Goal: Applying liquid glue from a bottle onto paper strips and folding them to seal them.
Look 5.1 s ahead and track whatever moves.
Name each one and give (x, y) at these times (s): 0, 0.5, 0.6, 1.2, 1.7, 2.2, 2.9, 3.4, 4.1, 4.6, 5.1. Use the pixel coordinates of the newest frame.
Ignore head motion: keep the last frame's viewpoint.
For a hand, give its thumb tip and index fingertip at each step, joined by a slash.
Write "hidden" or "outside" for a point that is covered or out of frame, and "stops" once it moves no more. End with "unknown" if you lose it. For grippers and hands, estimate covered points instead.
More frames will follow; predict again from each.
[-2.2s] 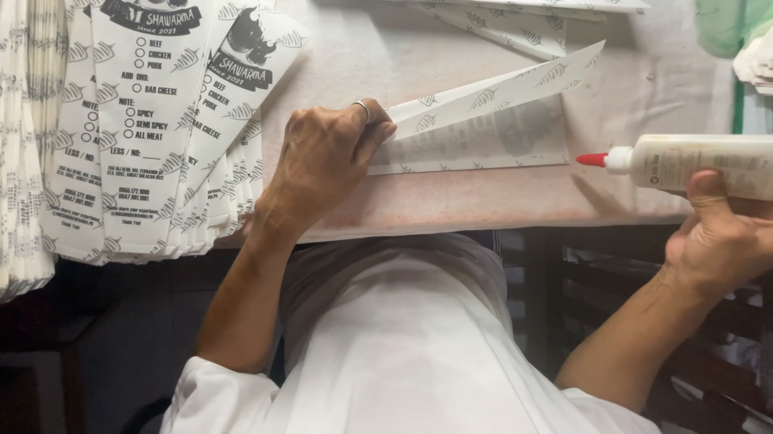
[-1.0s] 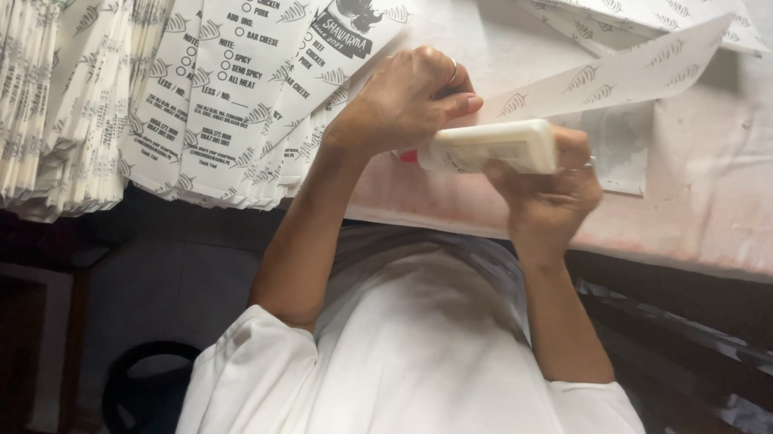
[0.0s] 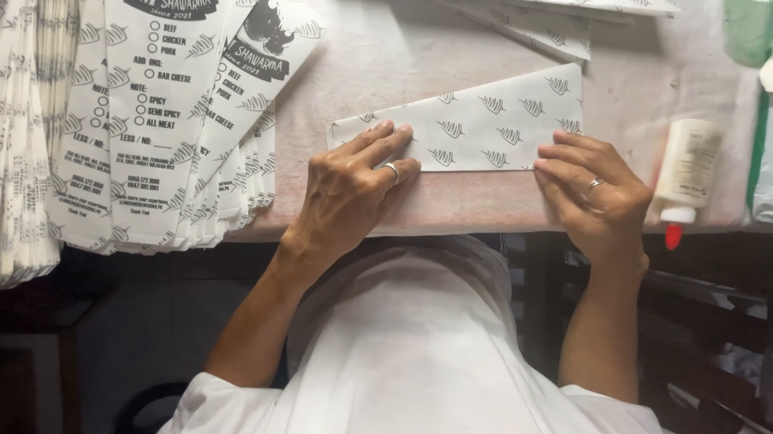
white glue bottle with red tip: (687, 171) (687, 171) (687, 171) (687, 171) (687, 171) (687, 171) (687, 171) (687, 171) (712, 184) (568, 187) (718, 203)
printed paper shawarma wrapper: (465, 130) (461, 128) (458, 129) (451, 128) (458, 128) (459, 191) (446, 197) (156, 89) (141, 107) stops
printed paper shawarma wrapper: hidden hidden hidden hidden hidden outside outside (465, 143) (465, 151) (473, 147) (485, 144)
left hand: (417, 163)/(410, 173) (404, 178)/(414, 165) (394, 183)/(414, 163) (517, 160)/(491, 89) (443, 220)/(377, 123) (447, 225)/(453, 180) (413, 213)/(446, 196) (98, 81)/(61, 47) (404, 173)/(410, 169) (421, 139)/(399, 148) (420, 128)/(399, 136)
right hand: (536, 167)/(538, 164) (448, 170)/(444, 140) (450, 159)/(443, 115) (509, 164)/(550, 70) (520, 151)/(559, 67) (541, 2)/outside outside (526, 179)/(527, 162) (735, 178)/(749, 168) (562, 193)/(616, 187) (720, 196)/outside

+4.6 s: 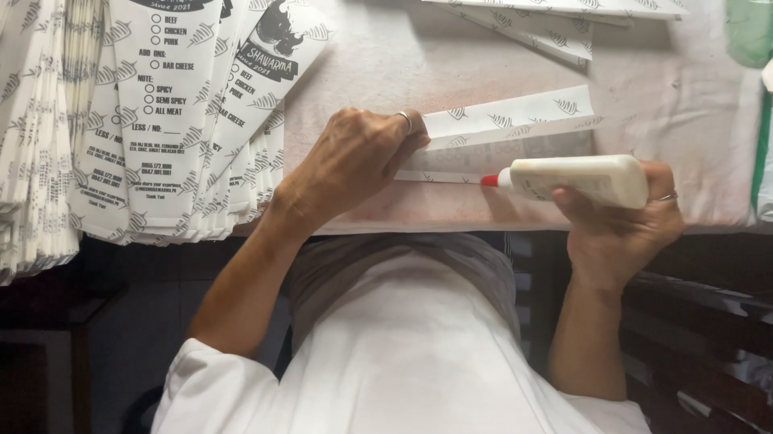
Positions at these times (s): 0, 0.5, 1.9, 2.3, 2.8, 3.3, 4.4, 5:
white glue bottle with red tip: (570, 181) (722, 199) (684, 171) (691, 168) (691, 182) stops
printed paper shawarma wrapper: (477, 142) (488, 140) (474, 142) (469, 143) (470, 143) (468, 137) (465, 139) (390, 134)
left hand: (426, 135)/(405, 144) (426, 124)/(405, 133) (432, 157)/(413, 152) (433, 158)/(433, 151) (442, 168)/(437, 144) (391, 168)/(385, 134) (457, 205)/(451, 141) (339, 156)/(341, 141)
right hand: (565, 188)/(619, 183) (726, 193)/outside (720, 159)/(736, 151) (682, 164)/(716, 146) (534, 174)/(535, 173) (499, 171)/(518, 91) (461, 262)/(480, 159) (585, 31)/outside

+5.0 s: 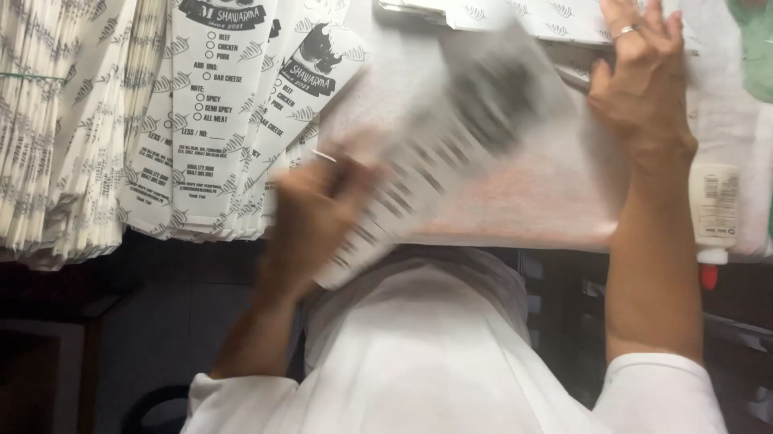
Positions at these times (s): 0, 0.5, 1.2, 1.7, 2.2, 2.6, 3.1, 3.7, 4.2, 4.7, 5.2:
white glue bottle with red tip: (714, 211) (714, 211) (707, 210) (615, 198) (722, 212) (619, 199) (453, 185) (706, 205) (700, 204) stops
printed paper shawarma wrapper: (423, 151) (228, 96) (223, 136) stops
printed paper shawarma wrapper: (556, 19) (492, 161) (499, 165) (504, 163) (504, 164) (510, 162) (507, 146) (492, 170) stops
left hand: (376, 168)/(379, 155) (221, 112)/(196, 95) (439, 175)/(430, 190) (442, 156)/(429, 162) (443, 155)/(432, 160) (442, 145)/(430, 152) (433, 136)/(424, 148) (438, 189)/(437, 196) (445, 193)/(445, 199) (447, 220)/(451, 199) (456, 193)/(423, 200)
right hand: (607, 64)/(603, 3) (542, 195)/(548, 165) (722, 215)/(760, 208) (610, 205)/(664, 202) (718, 211)/outside (617, 204)/(665, 212) (463, 194)/(506, 186) (724, 193)/(742, 211) (573, 199)/(574, 202) (509, 175)/(512, 156) (509, 198)/(526, 123)

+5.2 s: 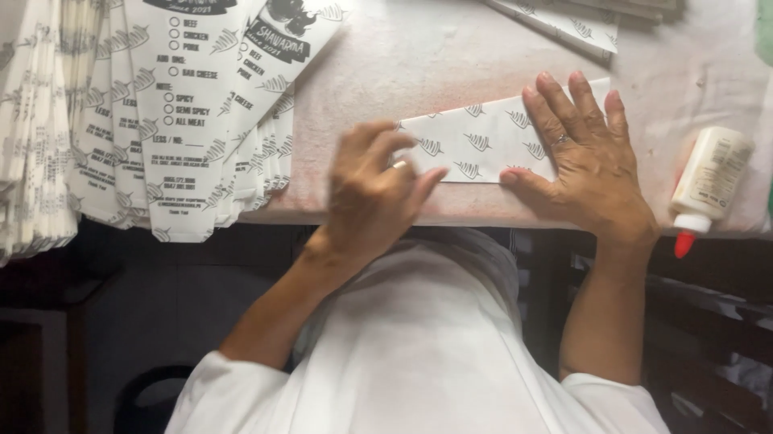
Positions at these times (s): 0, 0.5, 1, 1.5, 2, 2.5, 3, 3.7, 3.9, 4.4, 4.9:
white glue bottle with red tip: (708, 178) (708, 178) (708, 178) (708, 178) (702, 180) (718, 198) (638, 182) (702, 190) (613, 177) (439, 152) (719, 168)
printed paper shawarma wrapper: (486, 142) (486, 142) (491, 179) (156, 66) (166, 99) stops
printed paper shawarma wrapper: hidden hidden outside (486, 121) (493, 138) (495, 135) (507, 130) (514, 128) (513, 118) (517, 112) (492, 137)
left hand: (452, 171)/(415, 179) (472, 211)/(409, 105) (469, 222)/(500, 158) (132, 38)/(63, 10) (409, 153)/(419, 121) (443, 149)/(434, 149) (444, 118)/(417, 129) (446, 110)/(422, 118) (442, 102)/(427, 109) (436, 100)/(419, 114) (431, 174)/(441, 170)
right hand: (508, 175)/(528, 92) (522, 180)/(584, 79) (562, 10)/outside (532, 165)/(523, 133) (687, 176)/(746, 162) (753, 208)/outside (623, 184)/(684, 187) (686, 186)/(761, 189) (605, 183)/(661, 185) (437, 163)/(487, 147) (739, 152)/(748, 147)

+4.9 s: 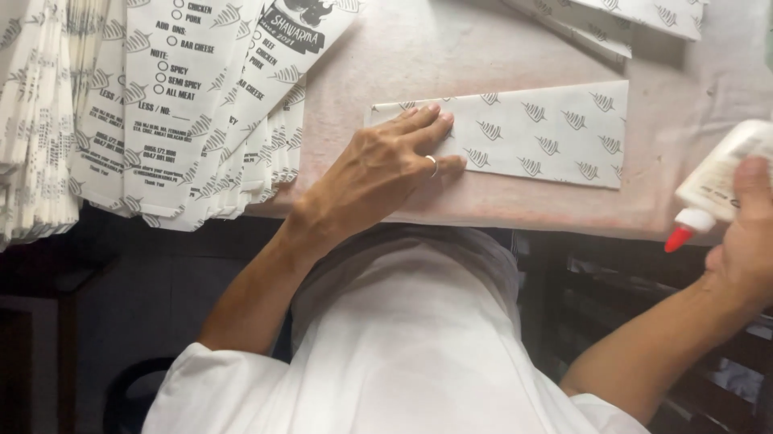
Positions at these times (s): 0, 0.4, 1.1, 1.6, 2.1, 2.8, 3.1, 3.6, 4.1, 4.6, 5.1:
white glue bottle with red tip: (727, 175) (725, 177) (725, 177) (725, 177) (725, 177) (725, 177) (725, 177) (728, 181) (644, 190) (726, 202) (743, 203)
printed paper shawarma wrapper: (507, 135) (504, 134) (505, 132) (503, 134) (489, 130) (343, 74) (180, 65) (181, 90) stops
printed paper shawarma wrapper: hidden hidden hidden hidden hidden (559, 27) (513, 135) (514, 142) (534, 135) (541, 135) (534, 134)
left hand: (443, 171)/(453, 166) (436, 174)/(465, 166) (444, 199)/(467, 166) (482, 136)/(454, 132) (468, 188)/(387, 82) (289, 76)/(267, 41) (147, 64)/(85, 17) (459, 168)/(454, 158) (469, 135)/(445, 143) (469, 127)/(448, 133) (466, 116)/(447, 122)
right hand: (747, 159)/(755, 155) (509, 200)/(528, 145) (492, 156)/(503, 91) (543, 178)/(595, 89) (552, 173)/(609, 82) (612, 61)/(580, 38) (553, 187)/(566, 140) (713, 184)/(742, 165) (616, 204)/(700, 216) (693, 198)/outside (715, 198)/outside

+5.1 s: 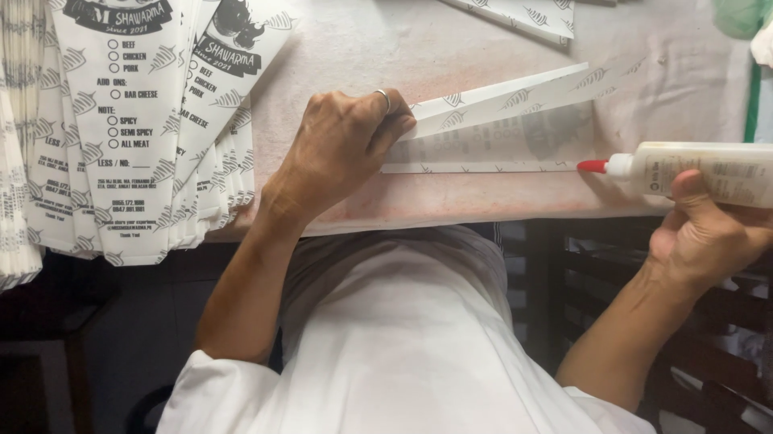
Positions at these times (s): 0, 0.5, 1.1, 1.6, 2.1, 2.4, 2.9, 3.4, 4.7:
white glue bottle with red tip: (698, 172) (485, 163) (615, 136) (660, 159) (660, 159) (660, 159) (660, 159) (660, 159) (667, 160)
printed paper shawarma wrapper: (483, 127) (470, 124) (455, 136) (458, 136) (462, 133) (469, 131) (455, 133) (439, 134) (123, 129)
left hand: (413, 117)/(397, 125) (405, 109)/(401, 119) (417, 127)/(397, 143) (426, 149)/(424, 138) (431, 152)/(431, 136) (436, 154)/(433, 136) (484, 151)/(507, 100) (421, 171)/(327, 93) (339, 149)/(345, 117)
right hand: (680, 168)/(754, 155) (493, 167)/(546, 162) (652, 130)/(694, 136) (606, 146)/(621, 131) (497, 180)/(493, 158) (464, 149)/(470, 109) (511, 137)/(534, 67) (498, 153)/(544, 62) (668, 153)/(716, 133)

